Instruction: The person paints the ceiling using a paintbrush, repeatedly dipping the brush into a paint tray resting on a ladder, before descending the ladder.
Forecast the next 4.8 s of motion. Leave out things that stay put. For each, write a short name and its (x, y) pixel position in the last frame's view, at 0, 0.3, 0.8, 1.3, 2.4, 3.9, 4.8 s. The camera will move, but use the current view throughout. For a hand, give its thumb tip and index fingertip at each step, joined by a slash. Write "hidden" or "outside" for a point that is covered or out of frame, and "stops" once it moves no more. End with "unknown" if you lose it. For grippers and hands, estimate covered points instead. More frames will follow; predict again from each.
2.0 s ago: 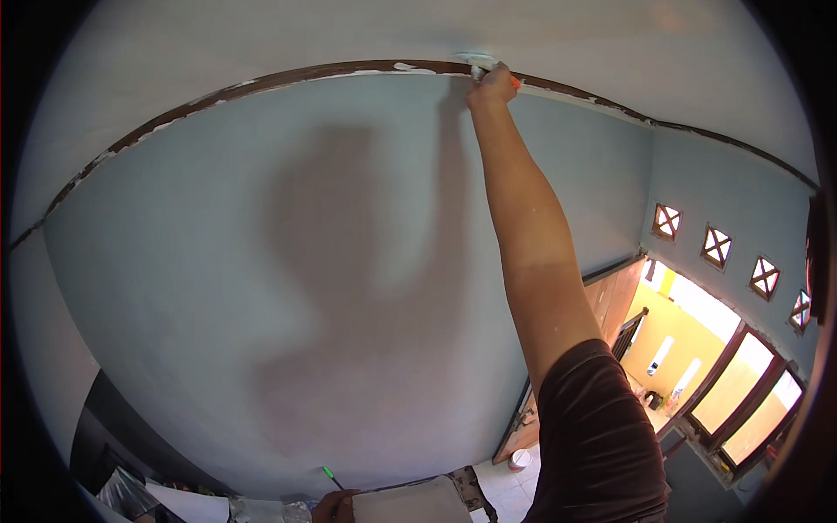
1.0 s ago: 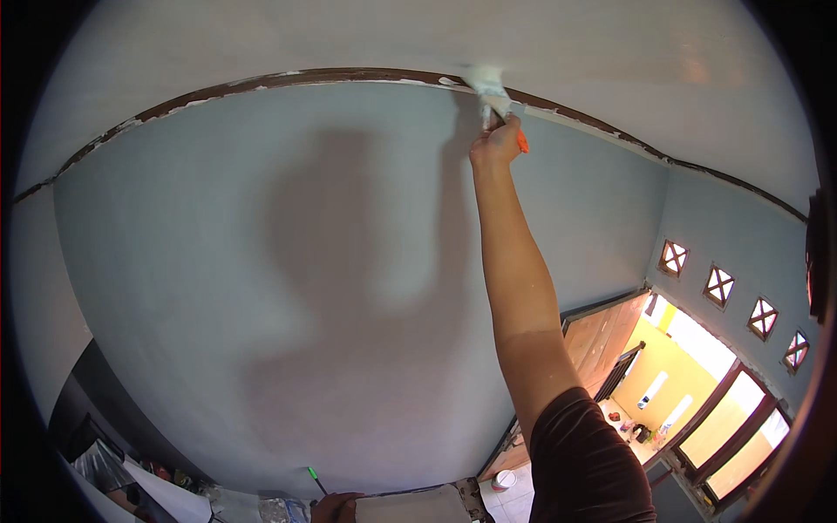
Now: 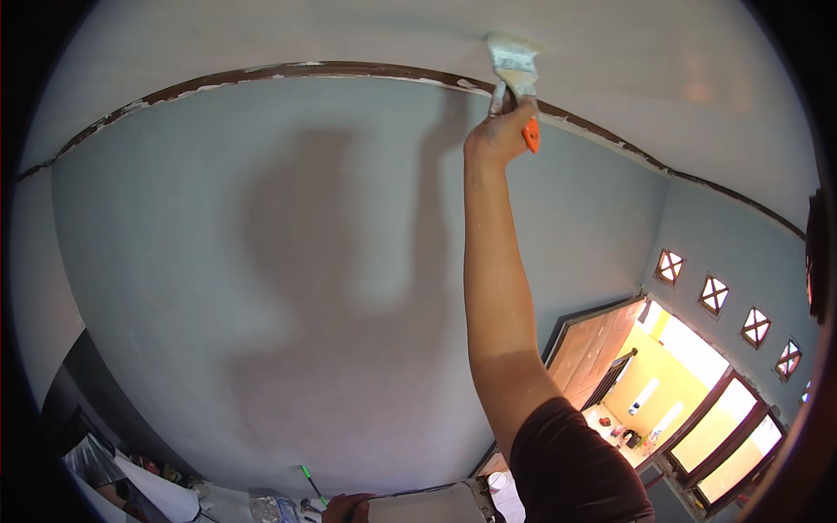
paintbrush with orange-tipped handle: (519, 85) (486, 91) (497, 93) (475, 85) (506, 94) (570, 111) (716, 154)
right hand: (528, 95)/(521, 86) (497, 91)/(493, 94) (510, 92)/(508, 94) (483, 81)/(481, 84) (513, 90)/(515, 92) (579, 113)/(577, 113) (723, 183)/(716, 162)

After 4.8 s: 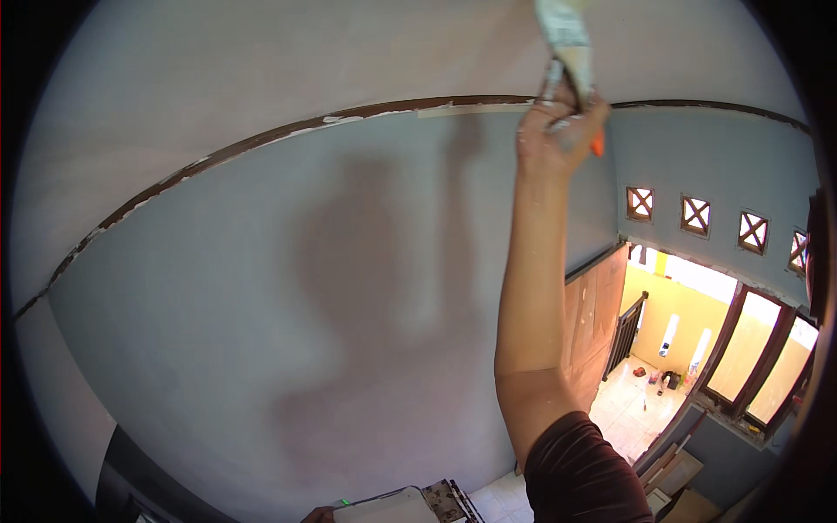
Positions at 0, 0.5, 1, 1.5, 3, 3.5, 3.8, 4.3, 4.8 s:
paintbrush with orange-tipped handle: (577, 65) (474, 84) (676, 163) (548, 465) (631, 50) hidden (625, 51) (670, 59) (675, 42)
left hand: (331, 517)/(338, 517) outside/(334, 513) (336, 514)/(335, 505) (330, 513)/(337, 508) (338, 507)/(347, 501) stops
right hand: (600, 94)/(584, 75) (496, 86)/(491, 87) (702, 235)/(681, 186) (566, 463)/(557, 458) (659, 50)/(638, 41) unknown

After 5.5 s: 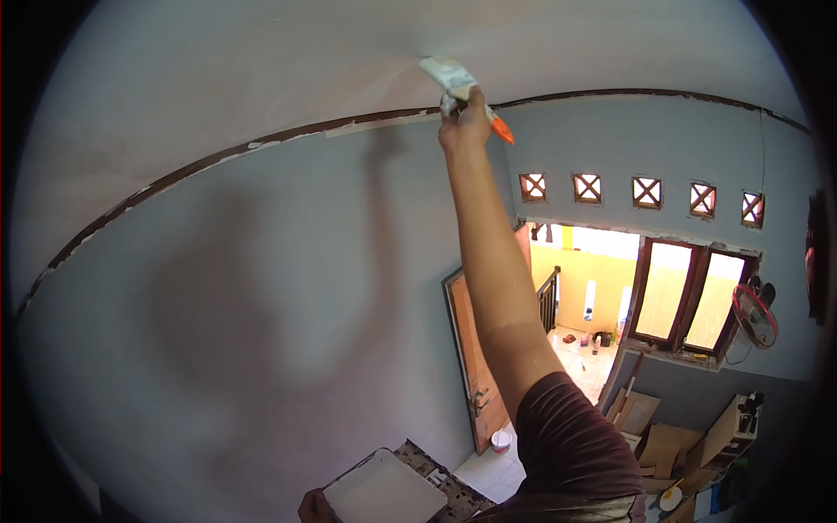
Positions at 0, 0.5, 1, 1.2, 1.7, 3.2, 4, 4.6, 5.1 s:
paintbrush with orange-tipped handle: (466, 93) (559, 77) (504, 73) (562, 68) (422, 102) (362, 118) (585, 211) (503, 452) (475, 441)
right hand: (471, 86)/(464, 84) (564, 82)/(552, 69) (511, 67)/(504, 65) (569, 71)/(554, 58) (434, 88)/(427, 90) (365, 109)/(367, 112) (597, 228)/(587, 207) (509, 449)/(504, 450) (479, 438)/(472, 436)

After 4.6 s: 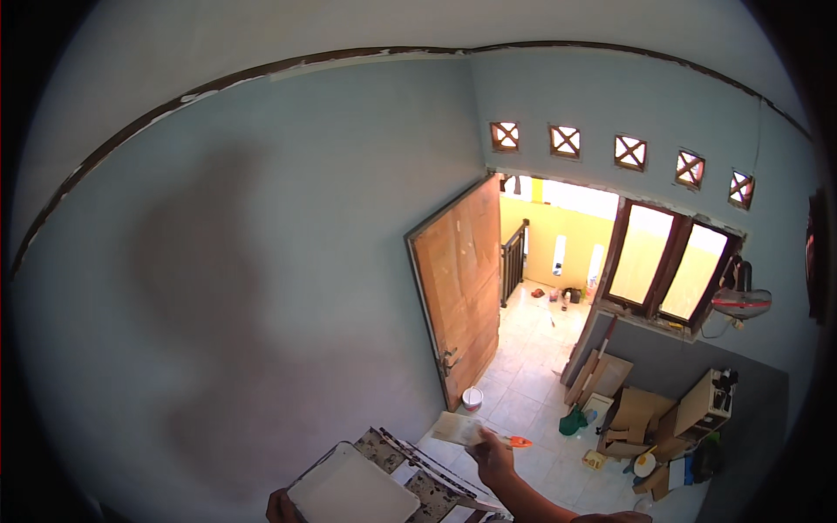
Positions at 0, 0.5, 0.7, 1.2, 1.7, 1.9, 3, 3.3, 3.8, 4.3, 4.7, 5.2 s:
paintbrush with orange-tipped handle: (479, 434) (448, 428) (442, 435) (444, 443) (443, 441) (449, 435) (658, 234) (598, 238) (342, 464) (350, 479) (377, 512) (384, 505)
left hand: (284, 496)/(291, 493) (292, 501)/(297, 499) (290, 498)/(297, 500) (284, 496)/(296, 497) (288, 494)/(288, 488) (295, 499)/(287, 490) (295, 485)/(294, 478) (304, 491)/(294, 480) (287, 489)/(295, 486) stops
right hand: (485, 430)/(480, 431) (453, 427)/(445, 421) (447, 433)/(435, 429) (447, 442)/(438, 431) (440, 457)/(438, 443) (423, 463)/(421, 448) (664, 257)/(653, 236) (637, 252)/(622, 231) (339, 469)/(338, 459) (349, 485)/(345, 472) (388, 516)/(358, 515) (398, 515)/(366, 517)

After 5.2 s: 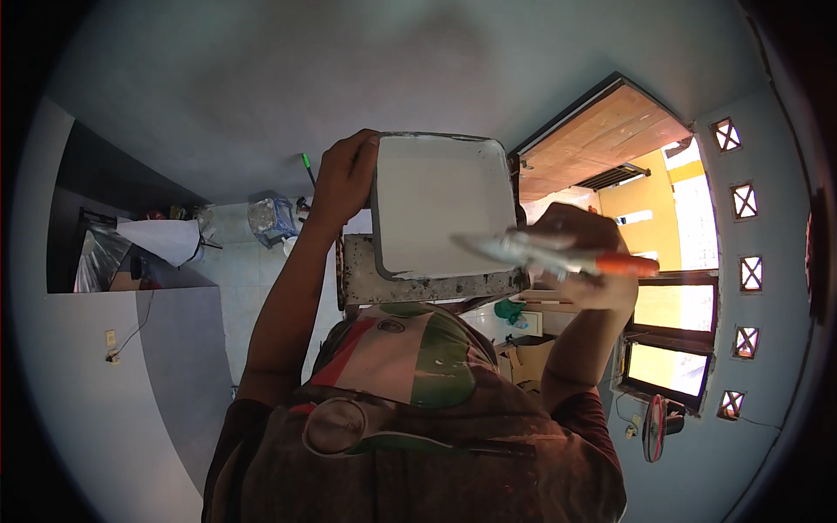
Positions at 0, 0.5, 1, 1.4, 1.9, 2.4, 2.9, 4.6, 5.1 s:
paintbrush with orange-tipped handle: (549, 254) (570, 210) (617, 235) (811, 273) hidden hidden hidden hidden hidden
left hand: (373, 139)/(378, 142) (373, 145)/(376, 144) (362, 147)/(365, 142) (365, 153)/(371, 144) (365, 142)/(370, 142) (370, 137)/(373, 140) (365, 137)/(369, 139) (359, 144)/(364, 146) (359, 143)/(361, 147)
right hand: (535, 273)/(519, 249) (558, 203)/(565, 189) (637, 236)/(630, 222) unknown

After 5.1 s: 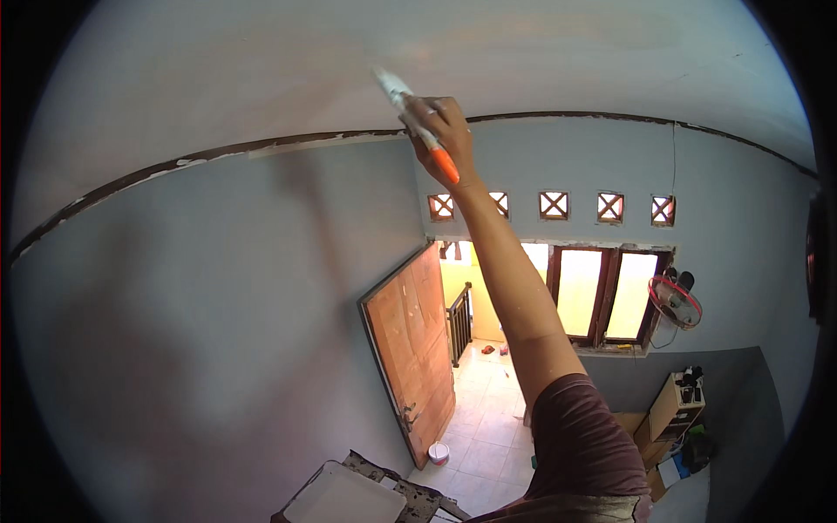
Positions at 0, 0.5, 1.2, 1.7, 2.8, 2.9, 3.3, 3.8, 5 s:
paintbrush with orange-tipped handle: (415, 120) (614, 80) (415, 102) (491, 85) (403, 109) (400, 113) (465, 115) (358, 115) (300, 124)
right hand: (410, 118)/(412, 98) (589, 66)/(615, 63) (415, 104)/(419, 82) (469, 75)/(480, 58) (396, 103)/(406, 93) (399, 108)/(404, 97) (464, 105)/(462, 104) (351, 111)/(362, 103) (297, 127)/(308, 115)

